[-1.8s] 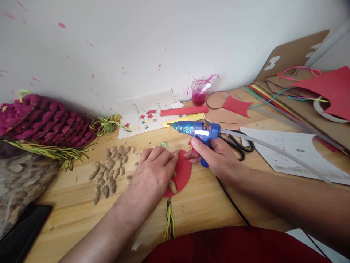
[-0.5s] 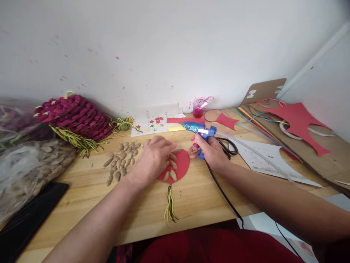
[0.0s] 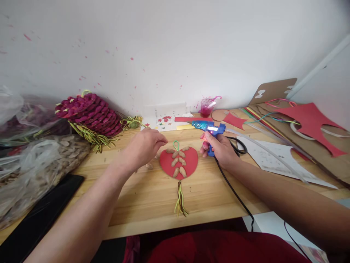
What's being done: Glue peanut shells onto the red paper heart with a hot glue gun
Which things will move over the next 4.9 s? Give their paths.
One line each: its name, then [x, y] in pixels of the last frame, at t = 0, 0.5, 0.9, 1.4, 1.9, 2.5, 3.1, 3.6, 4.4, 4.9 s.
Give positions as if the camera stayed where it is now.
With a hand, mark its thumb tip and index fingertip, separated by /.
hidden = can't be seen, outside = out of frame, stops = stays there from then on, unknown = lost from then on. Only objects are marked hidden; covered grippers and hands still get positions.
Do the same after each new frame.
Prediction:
blue hot glue gun: [211, 131] [209, 131] [209, 131] [208, 130] [208, 131] [208, 131] [207, 124] [204, 131] [201, 138] [200, 139]
peanut shell: [170, 151] [170, 151] [170, 151] [170, 151] [171, 151] [166, 150] [162, 132] [163, 133] [164, 135] [165, 135]
left hand: [165, 142]/[166, 146] [163, 141]/[165, 143] [161, 140]/[164, 143] [165, 146]/[169, 146] [167, 150]/[171, 150] [165, 151]/[166, 151] [162, 135]/[160, 138] stops
right hand: [204, 131]/[203, 138] [202, 132]/[203, 140] [202, 132]/[202, 140] [202, 133]/[202, 141] [201, 133]/[202, 142] [201, 133]/[202, 142] [202, 127]/[198, 138] [196, 137]/[193, 152] [192, 146]/[192, 155] [191, 147]/[188, 153]

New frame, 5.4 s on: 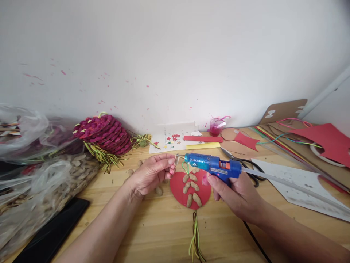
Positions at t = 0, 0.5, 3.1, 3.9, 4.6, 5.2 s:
blue hot glue gun: [217, 167] [217, 166] hidden [212, 155] [217, 167] [216, 169]
peanut shell: [177, 159] [177, 159] [321, 240] [206, 170] [176, 159] [175, 159]
left hand: [177, 161]/[174, 163] [177, 161]/[173, 165] [301, 240]/[316, 238] [209, 175]/[205, 170] [176, 161]/[174, 161] [176, 162]/[173, 161]

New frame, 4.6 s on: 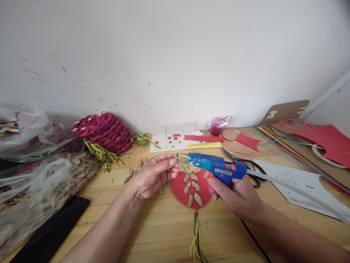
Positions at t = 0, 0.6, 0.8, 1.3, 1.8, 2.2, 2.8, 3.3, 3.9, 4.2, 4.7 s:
blue hot glue gun: [220, 167] [219, 169] [219, 169] [219, 169] [218, 169] [218, 169] [218, 167] [218, 167] [219, 171] [217, 174] [216, 174]
peanut shell: [178, 159] [177, 158] [178, 159] [178, 160] [178, 160] [178, 160] [178, 159] [178, 158] [171, 155] stops
left hand: [178, 160]/[175, 161] [178, 161]/[175, 160] [178, 161]/[175, 160] [178, 162]/[176, 160] [178, 162]/[176, 159] [179, 163]/[177, 160] [178, 162]/[177, 160] [177, 163]/[175, 160] [171, 157]/[169, 158] [173, 160]/[170, 159] [173, 160]/[171, 158]
right hand: [207, 176]/[214, 191] [207, 178]/[214, 192] [207, 179]/[215, 193] [207, 178]/[213, 191] [207, 178]/[205, 185] [205, 178]/[207, 188] [207, 176]/[205, 185] [206, 176]/[207, 186] [207, 182]/[211, 192] [207, 184]/[210, 196] [206, 184]/[213, 198]

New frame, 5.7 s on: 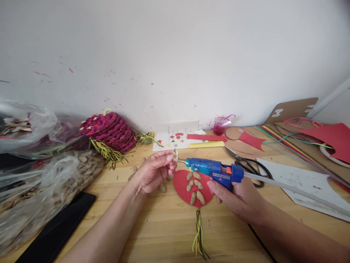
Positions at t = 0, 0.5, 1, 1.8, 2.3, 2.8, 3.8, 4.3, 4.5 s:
blue hot glue gun: [218, 172] [219, 156] [219, 158] [218, 160] stops
peanut shell: [176, 155] [181, 160] [186, 171] stops
left hand: [174, 157]/[172, 160] [182, 163]/[178, 161] [182, 174]/[186, 174] [183, 173]/[186, 174] [181, 171]/[184, 173] [179, 173]/[185, 171] [180, 172]/[186, 171] [180, 172]/[185, 173] [179, 173]/[184, 174]
right hand: [208, 180]/[216, 195] [208, 162]/[212, 175] [208, 162]/[210, 176] [209, 165]/[209, 177] stops

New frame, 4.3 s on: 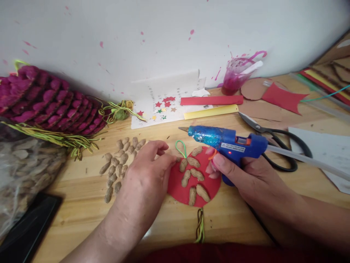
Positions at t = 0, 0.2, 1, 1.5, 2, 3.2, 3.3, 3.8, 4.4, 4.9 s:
blue hot glue gun: [230, 144] [229, 143] [227, 143] [227, 142] [227, 141] [226, 141] [227, 141] [242, 132] [239, 130] [242, 129]
red paper heart with tassel: [193, 176] [193, 176] [193, 176] [193, 176] [193, 176] [193, 176] [193, 176] [191, 181] [207, 191] [207, 191]
peanut shell: [178, 159] [178, 159] [190, 159] [198, 159] stops
left hand: [169, 160]/[178, 159] [168, 161]/[176, 160] [167, 165]/[175, 164] [154, 159]/[170, 152] [170, 174]/[178, 166] [175, 177]/[176, 171] [174, 176]/[178, 169] [173, 173]/[173, 158] [171, 179]/[175, 146] [132, 144]/[127, 155]
right hand: [211, 155]/[212, 170] [212, 155]/[212, 170] [211, 154]/[211, 164] [211, 153]/[210, 159] [212, 152]/[209, 157] [212, 151]/[210, 160] [212, 152]/[209, 159] [226, 143]/[221, 150] [224, 141]/[224, 147] [223, 140]/[220, 145]

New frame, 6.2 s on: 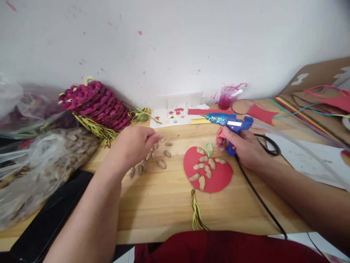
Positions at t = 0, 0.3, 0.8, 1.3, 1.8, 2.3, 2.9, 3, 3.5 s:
left hand: [160, 135]/[153, 145] [151, 133]/[143, 143] [145, 142]/[153, 142] [146, 134]/[140, 144] [130, 140]/[136, 139] [136, 135]/[142, 132] [140, 132]/[147, 130] [140, 132]/[146, 131] [144, 135]/[147, 135]

